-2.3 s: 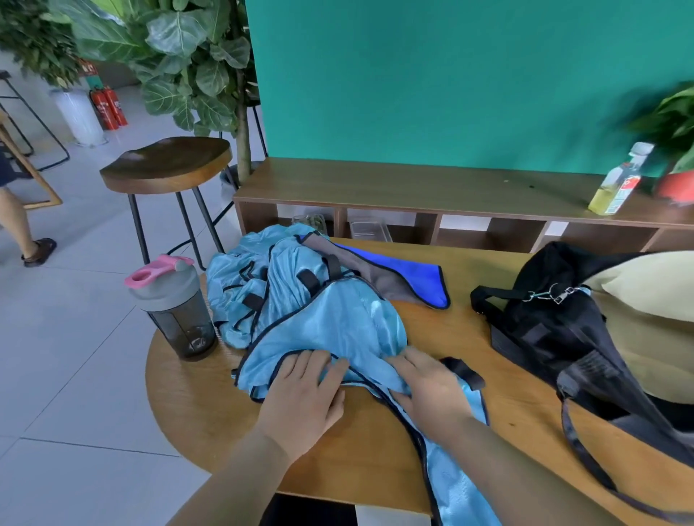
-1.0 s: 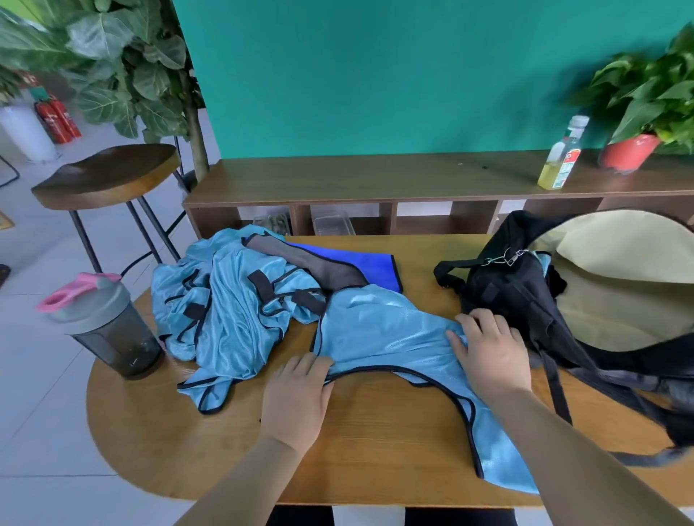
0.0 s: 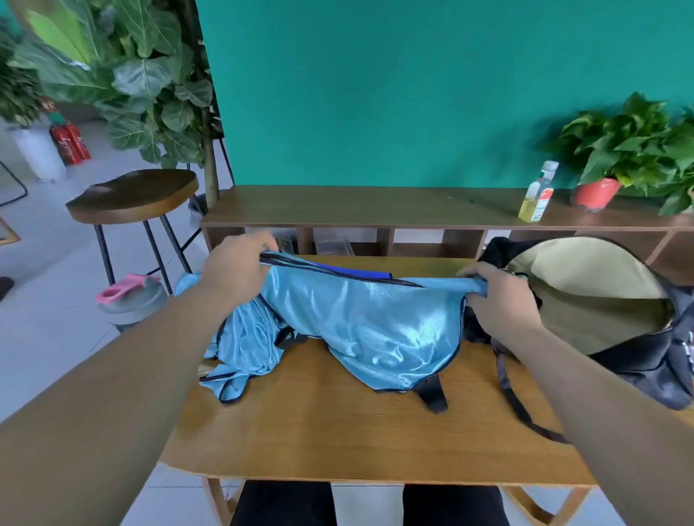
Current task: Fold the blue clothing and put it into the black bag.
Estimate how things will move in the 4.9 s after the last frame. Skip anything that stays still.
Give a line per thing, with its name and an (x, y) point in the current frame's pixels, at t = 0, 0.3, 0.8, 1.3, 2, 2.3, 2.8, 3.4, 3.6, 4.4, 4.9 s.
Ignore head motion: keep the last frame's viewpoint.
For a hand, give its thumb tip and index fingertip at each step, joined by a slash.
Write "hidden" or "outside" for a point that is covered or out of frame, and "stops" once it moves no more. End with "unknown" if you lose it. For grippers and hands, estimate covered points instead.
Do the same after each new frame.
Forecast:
light blue sports vest with black trim: (374, 320) (376, 291) (376, 266) (378, 380) (383, 360) (373, 362) (375, 372) (375, 375) (372, 373) (385, 371) (393, 371)
left hand: (265, 265)/(276, 257) (247, 224)/(245, 215) (248, 106)/(270, 96) (342, 286)/(324, 251) (326, 409)/(326, 398) (315, 365)/(315, 361) (293, 403)/(296, 369) (285, 373)/(284, 367) (284, 377)/(289, 356) (302, 377)/(302, 366) (318, 399)/(331, 399)
right hand: (477, 295)/(460, 277) (490, 228)/(489, 229) (512, 140)/(488, 148) (430, 280)/(439, 255) (389, 428)/(393, 393) (418, 378)/(418, 371) (411, 411)/(418, 382) (440, 387)/(443, 371) (433, 393)/(429, 376) (367, 404)/(366, 410) (362, 404)/(365, 405)

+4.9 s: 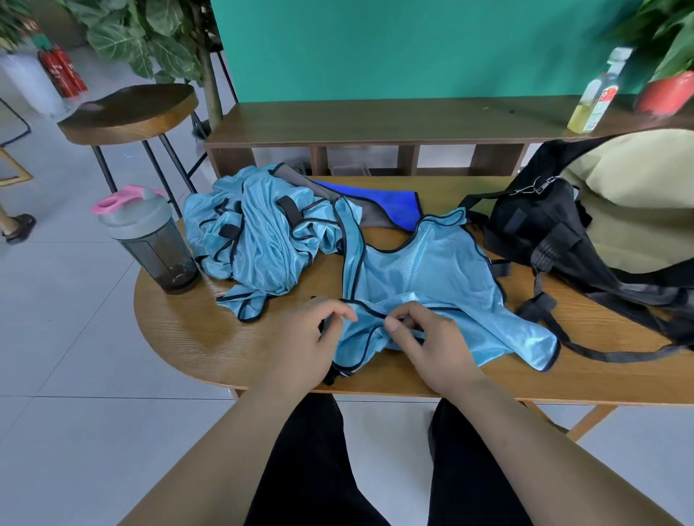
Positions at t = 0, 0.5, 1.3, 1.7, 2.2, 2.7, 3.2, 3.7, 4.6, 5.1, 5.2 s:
light blue sports vest with black trim: (423, 287) (426, 288) (404, 301) (407, 302) (406, 303) (408, 303) (397, 235) (409, 148) (407, 180) (410, 167) (411, 157)
left hand: (341, 316)/(354, 316) (358, 333)/(360, 327) (307, 296)/(311, 288) (304, 307)/(309, 298) (302, 306)/(309, 298) (297, 298)/(300, 286) (267, 166)/(269, 166) (238, 33)/(248, 38) (266, 59)/(268, 55) (260, 45)/(264, 49) (251, 13)/(255, 21)
right hand: (388, 321)/(391, 323) (381, 331)/(386, 325) (496, 332)/(493, 300) (512, 319)/(499, 303) (511, 315)/(508, 286) (522, 312)/(521, 295) (551, 185)/(555, 165) (636, 47)/(612, 58) (591, 40)/(577, 45) (621, 29)/(607, 29) (636, 2)/(625, 0)

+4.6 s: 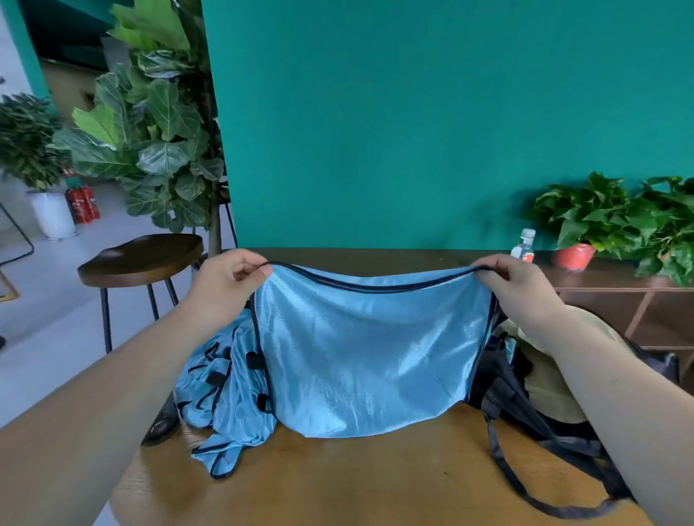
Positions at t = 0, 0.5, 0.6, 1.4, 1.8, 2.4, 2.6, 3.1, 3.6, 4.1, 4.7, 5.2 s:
light blue sports vest with black trim: (367, 352) (370, 341) (369, 334) (373, 274) (380, 229) (376, 321) (369, 383) (373, 458) (373, 445) (379, 479) (387, 473) (385, 463)
left hand: (268, 268)/(270, 266) (265, 258)/(268, 258) (261, 243)/(263, 244) (222, 84)/(227, 95) (261, 108)/(262, 111) (247, 299)/(251, 297) (248, 392)/(251, 386) (267, 468)/(266, 474) (301, 452)/(305, 428) (281, 490)/(293, 482) (285, 466)/(298, 461) (299, 466)/(314, 471)
right hand: (479, 266)/(470, 269) (496, 261)/(489, 258) (498, 250)/(494, 247) (544, 109)/(542, 100) (520, 126)/(516, 116) (521, 302)/(510, 291) (509, 400)/(497, 392) (495, 468)/(485, 465) (459, 452)/(454, 433) (470, 486)/(467, 464) (464, 385)/(463, 376) (420, 383)/(428, 370)

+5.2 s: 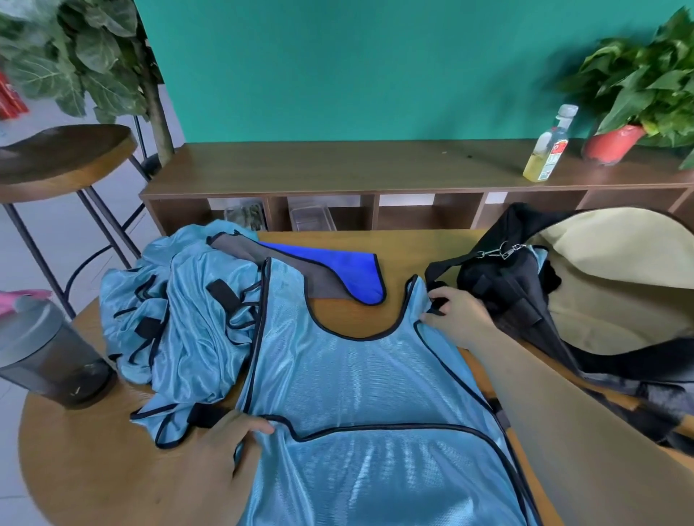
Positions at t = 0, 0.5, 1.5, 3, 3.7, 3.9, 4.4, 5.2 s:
light blue sports vest with black trim: (374, 418) (374, 421) (371, 426) (358, 421) (379, 462) (379, 466) (383, 413) (379, 436)
left hand: (260, 446)/(282, 445) (257, 436)/(276, 437) (253, 428)/(266, 423) (202, 372)/(206, 356) (263, 455)/(268, 415) (245, 425)/(259, 398) (279, 374)/(290, 343) (266, 351)/(276, 334)
right hand: (417, 314)/(427, 297) (431, 314)/(424, 302) (451, 314)/(445, 297) (491, 347)/(487, 360) (501, 439)/(488, 410) (520, 408)/(510, 388) (495, 372)/(472, 341) (499, 348)/(485, 330)

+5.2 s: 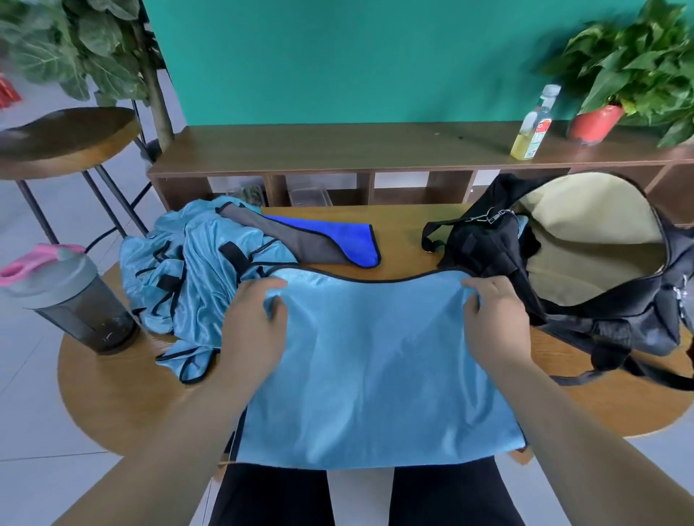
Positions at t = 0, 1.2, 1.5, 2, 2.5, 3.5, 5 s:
light blue sports vest with black trim: (374, 369) (376, 366) (370, 368) (373, 373) (379, 375) (370, 375) (348, 374)
left hand: (276, 298)/(284, 284) (278, 326)/(277, 294) (325, 383)/(310, 353) (319, 390)/(292, 342) (335, 332)/(311, 296) (497, 470)/(497, 407) (435, 387)/(448, 368)
right hand: (479, 295)/(467, 281) (476, 329)/(465, 286) (405, 370)/(414, 335) (439, 369)/(448, 336) (423, 321)/(434, 292) (530, 338)/(507, 333) (430, 264)/(436, 269)

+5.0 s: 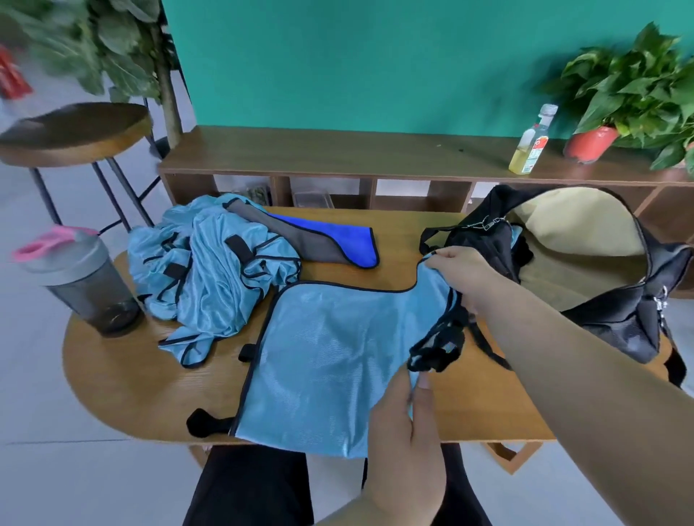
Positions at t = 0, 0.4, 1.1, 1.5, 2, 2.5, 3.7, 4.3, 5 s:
light blue sports vest with black trim: (342, 363) (312, 369) (324, 380) (351, 377) (359, 372) (356, 365) stops
left hand: (423, 372)/(436, 357) (286, 395)/(285, 372) (258, 387)/(257, 380) (294, 321)/(288, 310) (286, 319)/(274, 305) (272, 312)/(269, 295) (273, 311)/(271, 301) (274, 318)/(264, 308) (325, 378)/(324, 336)
right hand: (424, 265)/(430, 270) (315, 256)/(320, 258) (355, 328)/(362, 308) (417, 345)/(427, 323) (407, 318)/(402, 302) (413, 297)/(417, 298) (415, 301)/(434, 309) (418, 305)/(433, 293) (394, 365)/(403, 325)

